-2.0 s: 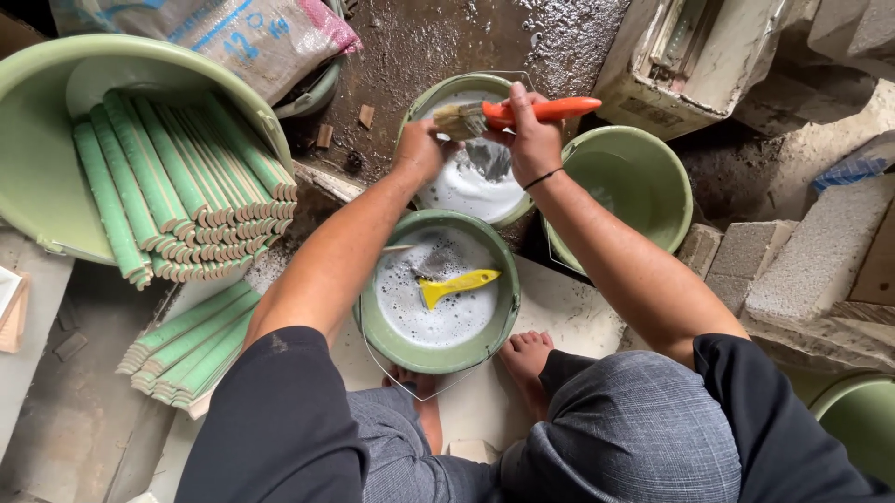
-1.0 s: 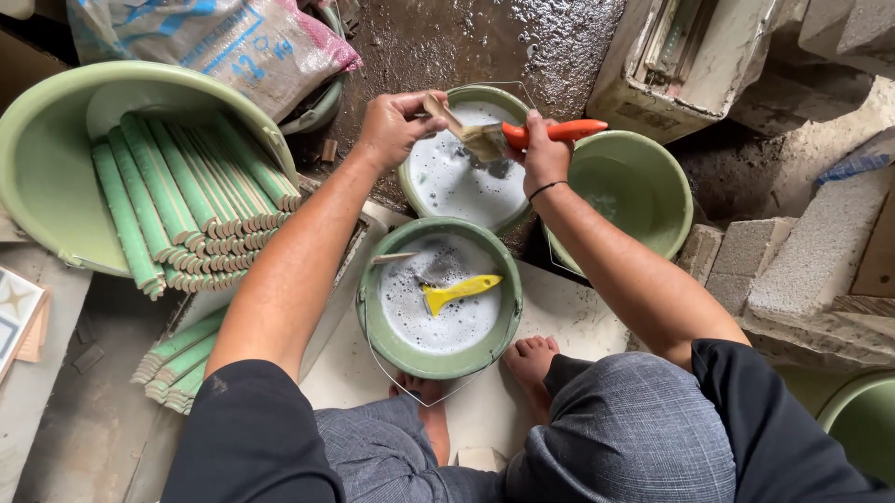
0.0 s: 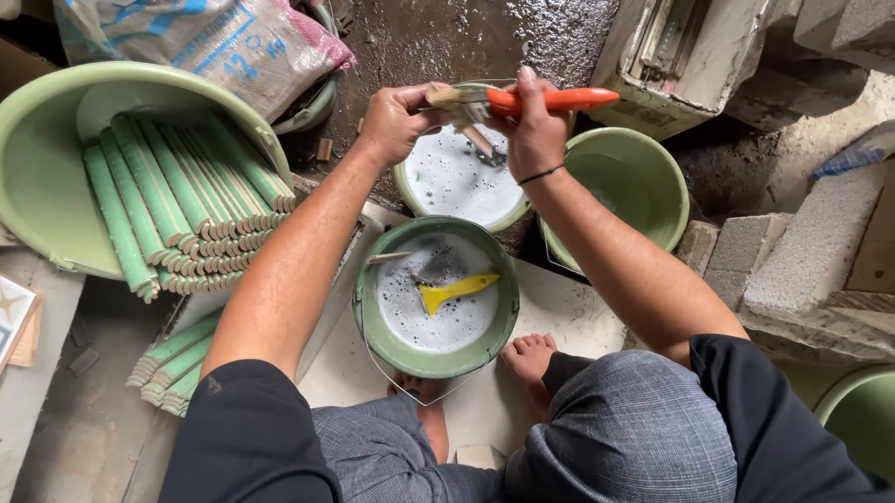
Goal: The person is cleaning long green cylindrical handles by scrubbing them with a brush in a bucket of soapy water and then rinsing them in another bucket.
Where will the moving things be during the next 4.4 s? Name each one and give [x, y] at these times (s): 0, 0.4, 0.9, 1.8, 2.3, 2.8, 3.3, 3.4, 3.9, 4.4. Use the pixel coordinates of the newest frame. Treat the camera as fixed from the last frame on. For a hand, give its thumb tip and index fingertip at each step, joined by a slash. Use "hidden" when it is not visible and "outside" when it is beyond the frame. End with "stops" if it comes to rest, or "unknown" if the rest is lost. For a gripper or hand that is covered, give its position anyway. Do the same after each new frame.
orange-handled paintbrush: [522, 101] [533, 112] [522, 104] [521, 102] [523, 102] [527, 102] [530, 125] [525, 140] [526, 110] [542, 96]
long green rounded strip: [463, 126] [443, 105] [456, 123] [455, 130] [462, 129] [451, 135] [447, 111] [443, 110] [468, 118] [458, 127]
left hand: [448, 116]/[452, 89] [429, 98]/[430, 76] [439, 111]/[444, 90] [454, 128]/[453, 96] [449, 115]/[455, 100] [435, 114]/[448, 102] [428, 88]/[433, 73] [422, 77]/[426, 61] [462, 93]/[479, 82] [432, 88]/[436, 73]
right hand: [525, 73]/[515, 92] [531, 85]/[523, 102] [517, 77]/[510, 99] [520, 71]/[507, 94] [526, 71]/[508, 91] [535, 71]/[515, 89] [528, 96]/[520, 118] [520, 117]/[518, 139] [515, 80]/[507, 104] [549, 66]/[540, 85]

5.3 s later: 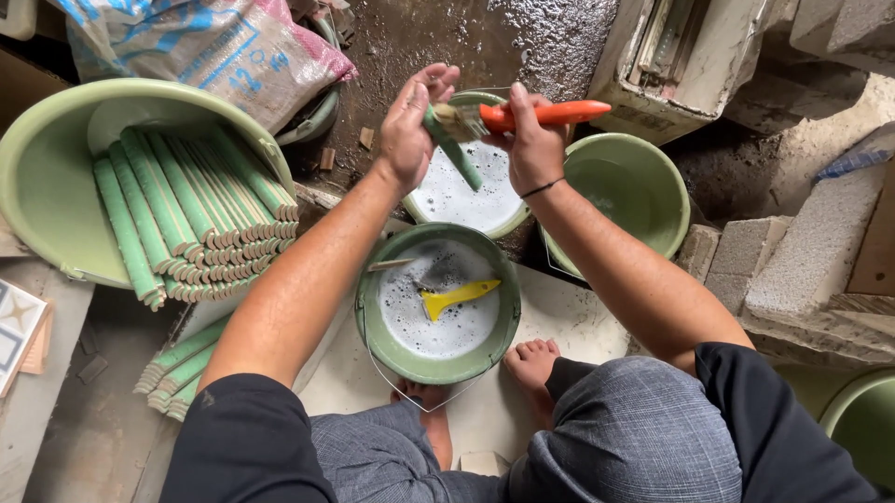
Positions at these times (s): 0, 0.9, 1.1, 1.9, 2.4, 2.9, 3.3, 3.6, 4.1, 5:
orange-handled paintbrush: [520, 116] [508, 151] [525, 143] [536, 118] [531, 119] [547, 107] [543, 103] [547, 105] [539, 102] [534, 110]
long green rounded strip: [452, 148] [425, 103] [466, 119] [452, 140] [450, 163] [454, 152] [452, 151] [468, 148] [470, 138] [464, 126]
left hand: [417, 84]/[445, 70] [371, 44]/[369, 18] [429, 104]/[446, 77] [452, 148]/[465, 121] [454, 171]/[467, 147] [455, 169]/[464, 153] [458, 160]/[463, 152] [470, 151]/[475, 120] [458, 129]/[465, 119] [454, 121]/[457, 87]
right hand: [516, 89]/[508, 107] [485, 139]/[481, 138] [504, 133]/[502, 137] [524, 86]/[523, 112] [520, 84]/[511, 118] [546, 71]/[537, 100] [553, 61]/[538, 97] [573, 67]/[549, 93] [564, 66]/[534, 87] [567, 76]/[533, 101]

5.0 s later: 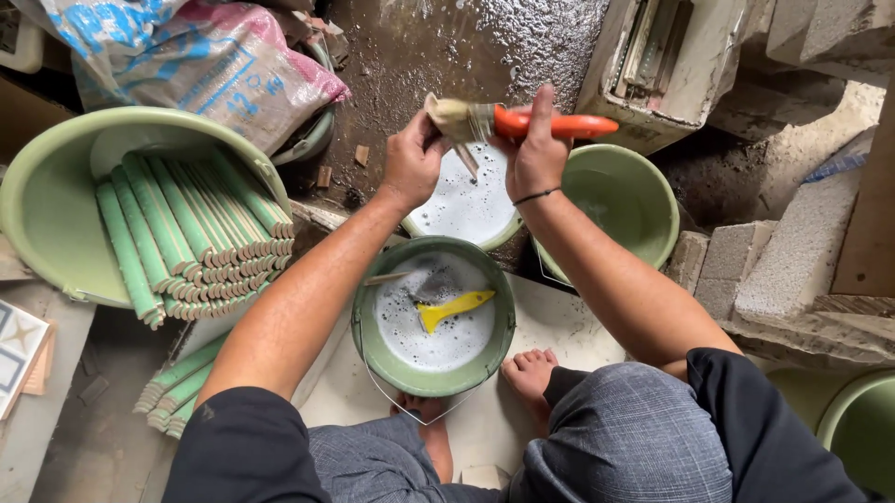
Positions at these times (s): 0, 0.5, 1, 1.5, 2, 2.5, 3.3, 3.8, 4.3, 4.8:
orange-handled paintbrush: [520, 123] [524, 142] [523, 123] [518, 121] [521, 126] [525, 150] [523, 116] [519, 116] [503, 153] [511, 157]
long green rounded strip: [454, 140] [450, 136] [454, 148] [449, 132] [440, 119] [424, 114] [447, 151] [446, 145] [435, 149] [438, 122]
left hand: [444, 136]/[446, 104] [448, 138]/[447, 104] [449, 142]/[454, 122] [434, 131]/[443, 102] [429, 120]/[431, 85] [413, 108]/[407, 74] [432, 137]/[444, 107] [435, 131]/[440, 88] [415, 115]/[429, 95] [395, 83]/[419, 69]
right hand: [550, 91]/[520, 114] [542, 109]/[522, 136] [541, 87]/[516, 112] [537, 87]/[509, 110] [541, 93]/[515, 116] [534, 116]/[525, 142] [538, 84]/[515, 103] [533, 84]/[511, 106] [498, 120]/[492, 148] [513, 126]/[511, 154]

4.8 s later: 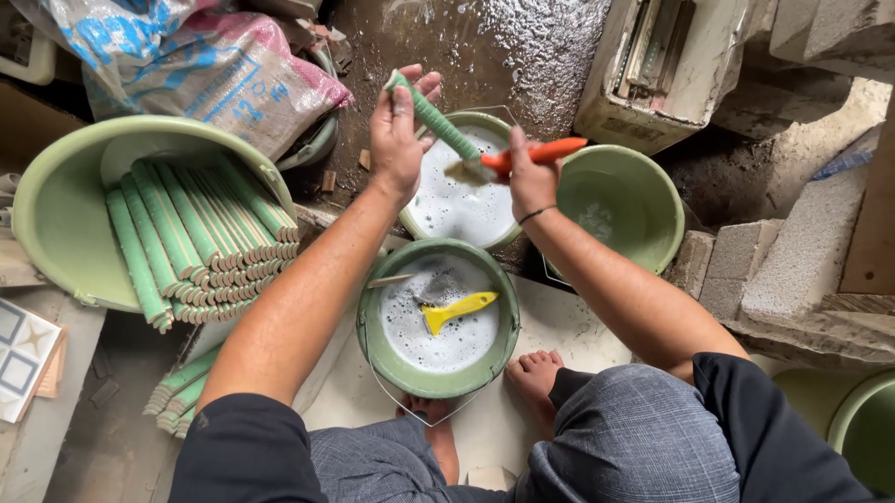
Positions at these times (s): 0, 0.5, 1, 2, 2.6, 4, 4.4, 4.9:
orange-handled paintbrush: [515, 159] [544, 157] [537, 157] [500, 185] [494, 170] [489, 157] [496, 140] [524, 120]
long green rounded strip: [441, 126] [412, 199] [414, 249] stops
long green rounded strip: hidden hidden hidden [452, 178] [452, 175] [456, 188] [453, 178] [455, 157]
left hand: [398, 88]/[422, 74] [416, 174]/[423, 153] [423, 249]/[421, 240] [446, 184]/[448, 175] [447, 174]/[443, 177] [466, 200]/[467, 191] [457, 164]/[453, 163] [473, 152]/[452, 139]
right hand: [516, 129]/[514, 156] [542, 125]/[540, 152] [532, 129]/[532, 152] [480, 191]/[505, 193] [482, 169]/[484, 169] [484, 151]/[489, 156] [477, 137]/[487, 140] [509, 112]/[515, 119]

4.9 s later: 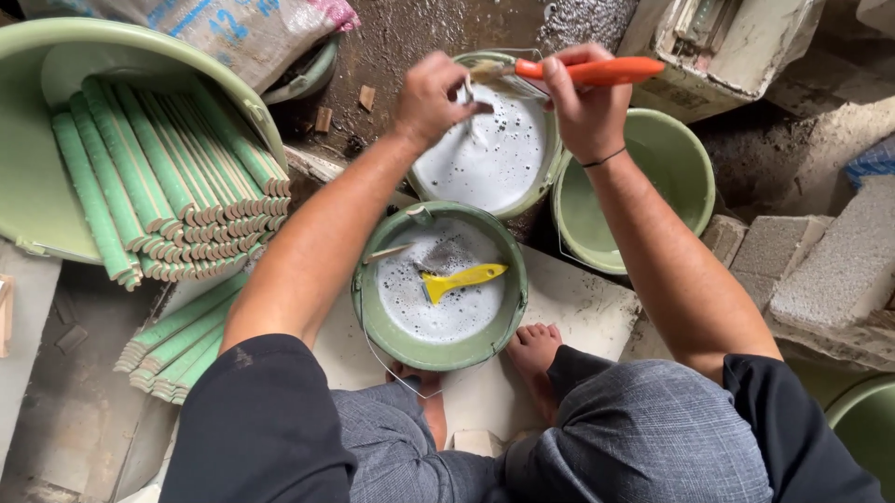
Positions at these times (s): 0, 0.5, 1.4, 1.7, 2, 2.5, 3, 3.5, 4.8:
orange-handled paintbrush: [562, 71] [565, 65] [525, 125] [530, 118] [524, 113] [508, 96] [513, 113] [516, 129] [526, 134]
long green rounded strip: [470, 106] [471, 96] [481, 161] [466, 135] [467, 117] [463, 102] [463, 108] stops
left hand: [492, 102]/[469, 84] [496, 100]/[483, 84] [473, 186]/[483, 146] [461, 148]/[463, 133] [453, 123]/[459, 115] [457, 91]/[467, 100] [453, 76]/[464, 62] [442, 54]/[455, 40] [447, 51]/[465, 46]
right hand: [547, 59]/[552, 69] [552, 51]/[551, 57] [512, 112]/[517, 113] [528, 99]/[525, 106] [515, 99]/[520, 101] [497, 108]/[501, 87] [508, 118]/[510, 108] [491, 140]/[494, 107] [498, 137]/[502, 109]

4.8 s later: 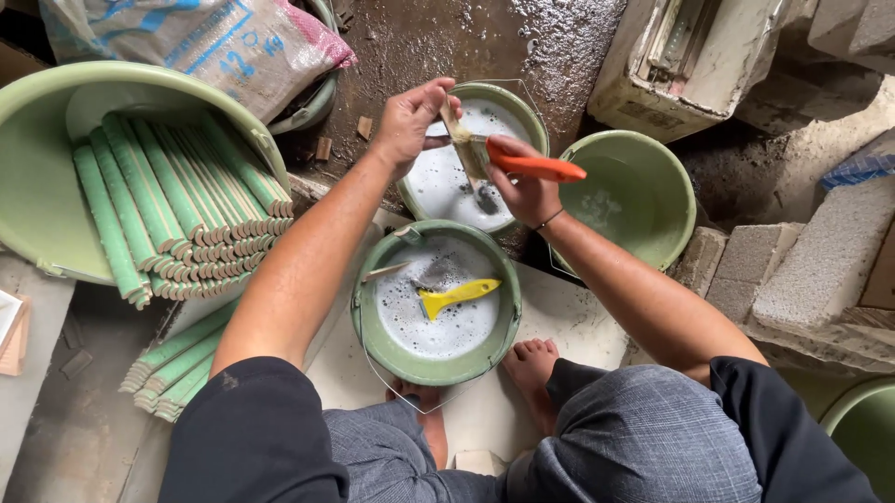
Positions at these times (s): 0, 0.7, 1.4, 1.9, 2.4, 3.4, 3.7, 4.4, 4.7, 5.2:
orange-handled paintbrush: [515, 161] [528, 128] [523, 135] [535, 129] [522, 142] [535, 131] [535, 137] [530, 126] [533, 132] [534, 119]
long green rounded strip: [460, 141] [473, 141] [460, 144] [473, 144] [465, 147] [459, 131] [464, 125] [471, 132] [464, 130] [484, 142]
left hand: [439, 88]/[456, 83] [451, 92]/[467, 87] [458, 105]/[468, 99] [460, 95]/[472, 85] [447, 101]/[456, 88] [438, 82]/[448, 73] [439, 70]/[448, 60] [434, 74]/[442, 65] [425, 74]/[433, 67] [451, 94]/[457, 89]
right hand: [489, 164]/[491, 139] [498, 131]/[506, 94] [494, 146]/[496, 113] [503, 128]/[502, 119] [495, 149]/[501, 115] [505, 137]/[510, 106] [505, 143]/[512, 111] [501, 131]/[507, 98] [500, 137]/[506, 106] [494, 123]/[500, 86]

